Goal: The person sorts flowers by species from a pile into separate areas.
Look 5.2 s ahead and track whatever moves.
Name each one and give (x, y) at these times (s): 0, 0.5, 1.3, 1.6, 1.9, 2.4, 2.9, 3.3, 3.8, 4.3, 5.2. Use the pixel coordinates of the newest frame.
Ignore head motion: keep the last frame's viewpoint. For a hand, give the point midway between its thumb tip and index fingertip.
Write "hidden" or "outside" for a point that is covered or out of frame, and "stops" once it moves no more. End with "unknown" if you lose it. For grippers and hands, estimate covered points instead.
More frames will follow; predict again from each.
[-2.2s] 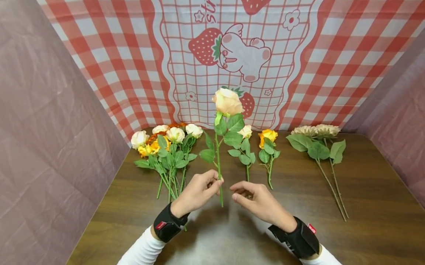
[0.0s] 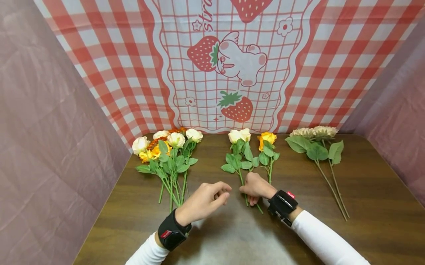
cream rose: (187, 160) (187, 160) (187, 160) (188, 159) (190, 159) (195, 155) (205, 148) (220, 149) (237, 162) (233, 165) (246, 164)
left hand: (235, 192) (233, 191) (190, 182) (190, 182) (193, 182) (198, 181) (206, 180) (218, 189) (236, 202) (234, 195) (234, 197)
right hand: (249, 192) (246, 194) (239, 200) (240, 198) (239, 200) (240, 200) (239, 199) (234, 191) (234, 190) (240, 187) (250, 183)

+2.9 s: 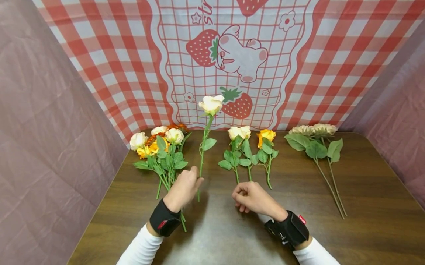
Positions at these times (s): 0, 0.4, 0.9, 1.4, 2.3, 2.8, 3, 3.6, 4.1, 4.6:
cream rose: (203, 146) (219, 147) (236, 160) (232, 163) (244, 162) stops
left hand: (205, 178) (217, 187) (234, 199) (232, 193) (232, 195) (231, 197) (223, 193) (186, 175) (173, 174) (172, 174)
right hand: (237, 197) (233, 189) (232, 188) (238, 185) (248, 180) (248, 183) (249, 184) (246, 188) stops

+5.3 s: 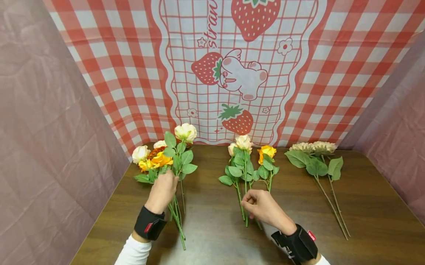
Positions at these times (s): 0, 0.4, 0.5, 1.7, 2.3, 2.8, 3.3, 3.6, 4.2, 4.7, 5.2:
cream rose: (179, 163) (198, 157) (201, 159) (243, 163) (239, 174) (239, 176) (237, 177) stops
left hand: (180, 179) (201, 180) (206, 183) (226, 199) stops
right hand: (245, 204) (236, 208) (232, 208) (242, 198) (246, 201) (244, 201) (244, 202) (245, 205) stops

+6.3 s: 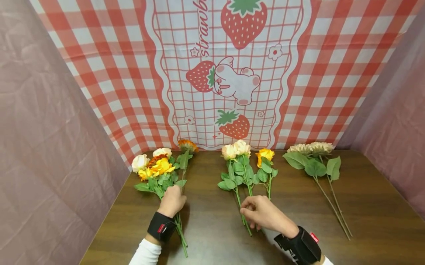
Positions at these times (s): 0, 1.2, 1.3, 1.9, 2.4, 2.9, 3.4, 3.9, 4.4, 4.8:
orange sunflower: (184, 174) (240, 166) (240, 166) (296, 162) (300, 177) (300, 182) (303, 183) (308, 183) stops
left hand: (186, 198) (238, 213) (240, 214) (236, 209) (238, 211) (237, 212) (238, 214) (237, 214) (222, 211) (187, 207)
right hand: (244, 210) (239, 199) (241, 200) (298, 182) (307, 195) (308, 200) (316, 203) (325, 203) (329, 203) (310, 193)

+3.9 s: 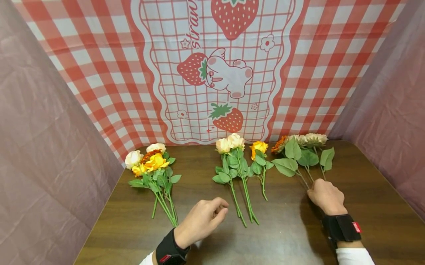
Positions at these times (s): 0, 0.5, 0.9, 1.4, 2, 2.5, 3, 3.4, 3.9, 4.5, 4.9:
yellow rose: (165, 195) (165, 195) (165, 195) (163, 194) (164, 192) (165, 183) (215, 175) (240, 169) (256, 178) stops
left hand: (232, 208) (217, 205) (182, 202) (170, 206) (174, 204) (174, 196) (224, 198) (235, 191) (205, 197) (176, 205) (173, 213)
right hand: (317, 194) (322, 194) (303, 184) (287, 185) (283, 187) (276, 189) (235, 209) (246, 205) (261, 200) (260, 205) (260, 204)

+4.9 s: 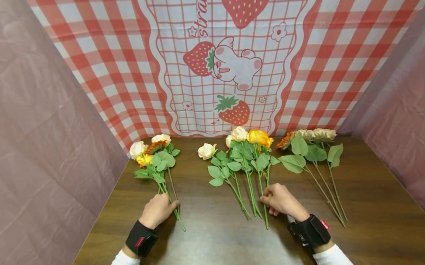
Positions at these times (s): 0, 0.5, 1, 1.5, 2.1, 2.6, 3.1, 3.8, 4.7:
yellow rose: (159, 186) (159, 186) (159, 186) (159, 184) (161, 172) (198, 157) (222, 155) (257, 165) (254, 169)
left hand: (177, 205) (173, 207) (170, 205) (171, 201) (176, 197) (210, 201) (237, 201) (203, 200) (176, 206)
right hand: (265, 200) (266, 194) (268, 193) (267, 193) (263, 195) (238, 207) (237, 214) (260, 203) (260, 210)

